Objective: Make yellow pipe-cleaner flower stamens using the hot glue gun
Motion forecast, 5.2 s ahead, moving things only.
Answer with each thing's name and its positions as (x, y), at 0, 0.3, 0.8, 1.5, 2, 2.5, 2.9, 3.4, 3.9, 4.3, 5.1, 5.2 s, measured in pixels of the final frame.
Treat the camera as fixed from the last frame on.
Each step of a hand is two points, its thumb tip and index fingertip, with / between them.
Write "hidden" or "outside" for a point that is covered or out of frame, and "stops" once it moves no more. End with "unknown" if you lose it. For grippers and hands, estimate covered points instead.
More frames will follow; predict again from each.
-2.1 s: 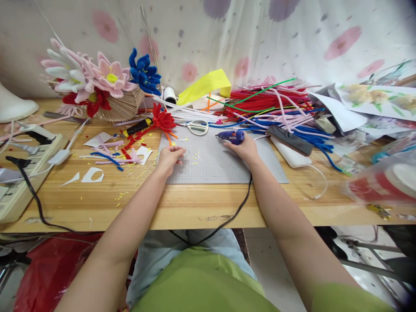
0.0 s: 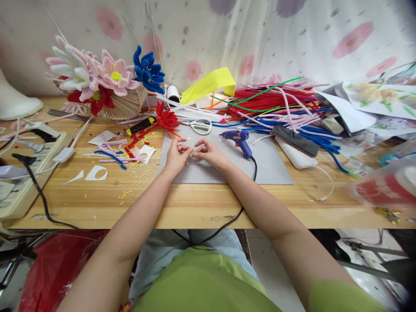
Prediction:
small bundle of thin stamens: (192, 151) (187, 148) (189, 148) (173, 141) (153, 132) (156, 134) hidden hidden hidden (184, 147) stops
left hand: (194, 149)/(186, 141) (190, 147)/(181, 140) (192, 147)/(180, 139) (172, 138)/(171, 140) (152, 131)/(151, 141) (158, 136)/(155, 133) (161, 142)/(156, 128) (163, 142)/(159, 129) (182, 150)/(180, 133) (185, 153)/(187, 141) (182, 151)/(180, 139) (182, 152)/(180, 139)
right hand: (193, 155)/(196, 147) (193, 155)/(197, 147) (193, 154)/(197, 147) (199, 154)/(201, 148) (213, 142)/(208, 140) (210, 143)/(207, 143) (208, 146)/(207, 144) (194, 149)/(191, 143) (192, 147)/(190, 140) (191, 149)/(189, 142) (242, 146)/(244, 145) (235, 145)/(236, 143)

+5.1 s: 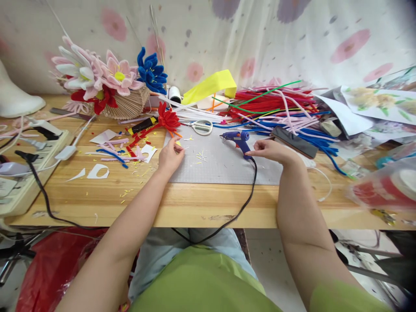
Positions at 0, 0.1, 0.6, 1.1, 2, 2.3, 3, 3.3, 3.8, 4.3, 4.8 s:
blue hot glue gun: (239, 139) (239, 137) (232, 138) (218, 146) (212, 150) (212, 150) (214, 150) (224, 144) (241, 136) stops
small bundle of thin stamens: (183, 149) (184, 149) (187, 150) (187, 150) (189, 151) (189, 151) (189, 150) (187, 148) (171, 139) (167, 137) (165, 136)
left hand: (183, 151)/(181, 139) (184, 151)/(182, 139) (186, 152)/(182, 139) (187, 152)/(183, 139) (187, 152)/(184, 139) (188, 152)/(184, 139) (187, 152)/(184, 138) (185, 149)/(181, 135) (171, 140)/(162, 128) (166, 139)/(156, 127) (164, 137)/(153, 126)
right hand: (243, 147)/(244, 146) (236, 145)/(237, 144) (223, 144)/(226, 145) (212, 153)/(212, 151) (208, 157)/(208, 153) (208, 157)/(208, 152) (209, 156)/(210, 152) (218, 149)/(220, 148) (232, 142)/(240, 141) (200, 145)/(199, 135) (181, 149)/(180, 140)

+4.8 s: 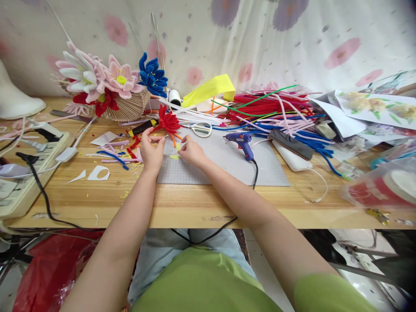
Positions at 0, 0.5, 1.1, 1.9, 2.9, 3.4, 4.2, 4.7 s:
small bundle of thin stamens: (164, 138) (164, 139) (189, 155) (192, 158) (193, 158) (192, 157) (190, 155) (192, 151)
small yellow strip: (178, 147) (177, 146) (199, 151) (195, 156) (196, 155) (194, 156) (194, 152) (196, 146)
left hand: (163, 139)/(153, 128) (164, 140)/(155, 129) (188, 156)/(188, 141) (190, 159)/(191, 143) (195, 161)/(191, 147) (193, 159)/(191, 146) (191, 154)/(185, 142) (193, 152)/(183, 137)
right hand: (181, 151)/(180, 142) (180, 148)/(173, 140) (203, 150)/(200, 142) (199, 156)/(193, 148) (200, 155)/(195, 147) (198, 156)/(194, 147) (194, 156)/(198, 142) (197, 151)/(202, 140)

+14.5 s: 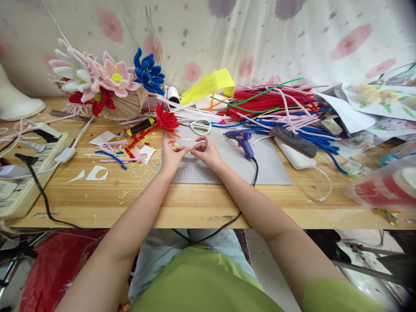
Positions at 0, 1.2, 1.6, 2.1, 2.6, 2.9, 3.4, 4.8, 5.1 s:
blue hot glue gun: (241, 138) (237, 135) (213, 146) (212, 147) (212, 147) (212, 148) (212, 147) (213, 149) (229, 139)
right hand: (190, 151)/(197, 142) (228, 140)/(234, 143) (207, 153)/(209, 152) (207, 155)/(206, 152) (207, 155)/(206, 151) (207, 155)/(206, 151) (207, 155)/(206, 151) (208, 155)/(208, 153) (220, 145)/(225, 151)

